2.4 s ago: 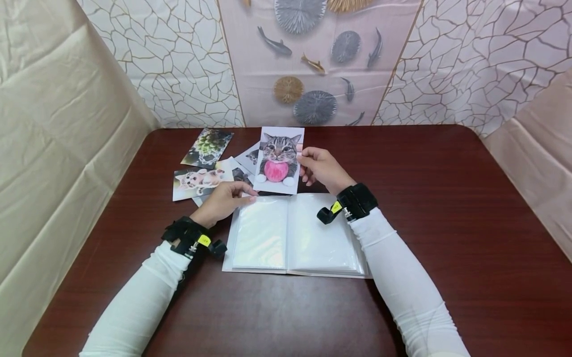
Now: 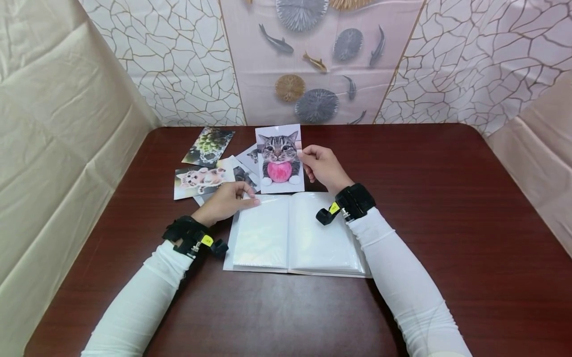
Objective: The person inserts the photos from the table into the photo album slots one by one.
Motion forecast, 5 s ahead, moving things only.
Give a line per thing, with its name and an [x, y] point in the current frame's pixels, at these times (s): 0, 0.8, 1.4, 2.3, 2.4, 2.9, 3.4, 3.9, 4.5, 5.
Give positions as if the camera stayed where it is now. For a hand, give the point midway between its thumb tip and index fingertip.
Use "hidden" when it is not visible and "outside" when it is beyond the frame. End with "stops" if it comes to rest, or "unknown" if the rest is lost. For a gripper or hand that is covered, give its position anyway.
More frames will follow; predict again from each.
photo of tabby cat with pink heart: [280, 159] [277, 159] [273, 160] [266, 164] [266, 165] [265, 162] [266, 166] [268, 169] stops
right hand: [304, 157] [302, 157] [297, 159] [292, 163] [292, 163] [291, 162] [293, 168] [294, 170] [293, 151] [293, 153]

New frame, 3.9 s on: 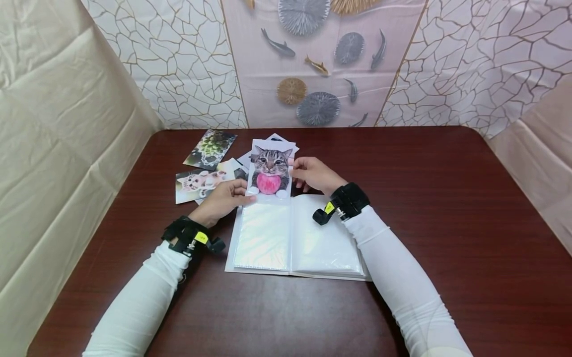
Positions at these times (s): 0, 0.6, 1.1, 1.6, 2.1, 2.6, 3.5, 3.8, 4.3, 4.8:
photo of tabby cat with pink heart: [270, 172] [271, 173] [271, 175] [271, 175] [271, 177] [270, 178] [269, 178] [269, 183] [269, 186] [268, 190]
right hand: [295, 172] [294, 153] [294, 156] [294, 158] [293, 161] [293, 161] [292, 160] [290, 164] [289, 167] [289, 170]

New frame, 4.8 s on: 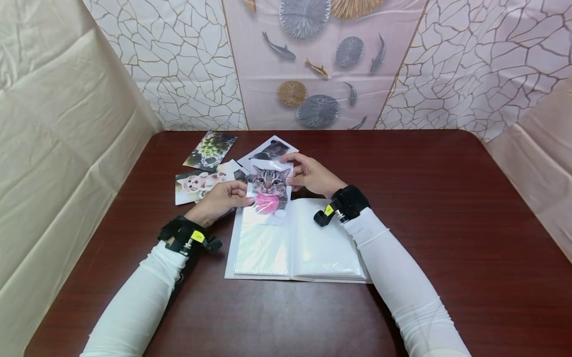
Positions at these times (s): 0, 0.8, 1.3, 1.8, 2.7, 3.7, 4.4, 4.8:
photo of tabby cat with pink heart: [268, 191] [268, 196] [268, 200] [267, 205] [267, 210] [265, 218] [265, 225] [265, 229]
right hand: [289, 172] [289, 175] [289, 177] [289, 180] [289, 183] [287, 188] [287, 193] [286, 195]

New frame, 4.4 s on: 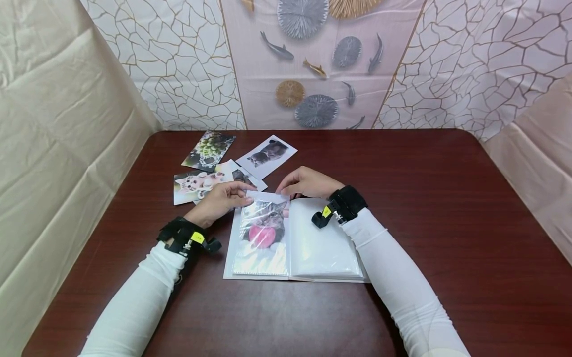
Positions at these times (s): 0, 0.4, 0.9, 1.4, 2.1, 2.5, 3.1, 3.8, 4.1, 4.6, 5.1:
photo of tabby cat with pink heart: [264, 225] [263, 229] [263, 234] [262, 236] stops
photo of sitting gray kitten: [267, 156] [267, 156] [267, 156] [267, 156] [267, 156] [267, 156] [269, 157] [274, 152] [270, 150] [277, 153] [286, 158]
left hand: [260, 194] [260, 195] [260, 197] [260, 198] [260, 195] [259, 174] [256, 166] [261, 169] [257, 164] [260, 163] [263, 160]
right hand: [285, 193] [285, 195] [284, 198] [280, 200] [299, 209] [318, 209] [329, 205] [327, 207] [327, 206] [330, 203] [336, 198]

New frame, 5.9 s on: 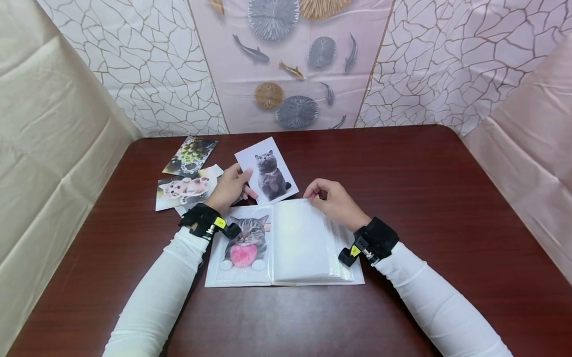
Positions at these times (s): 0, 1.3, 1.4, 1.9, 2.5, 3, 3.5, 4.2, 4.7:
photo of sitting gray kitten: [266, 173] [280, 171] [282, 172] [288, 169] [292, 167] [291, 167] [292, 170] [293, 175] [290, 169]
left hand: [259, 171] [271, 170] [273, 171] [278, 175] [281, 175] [283, 177] [282, 182] stops

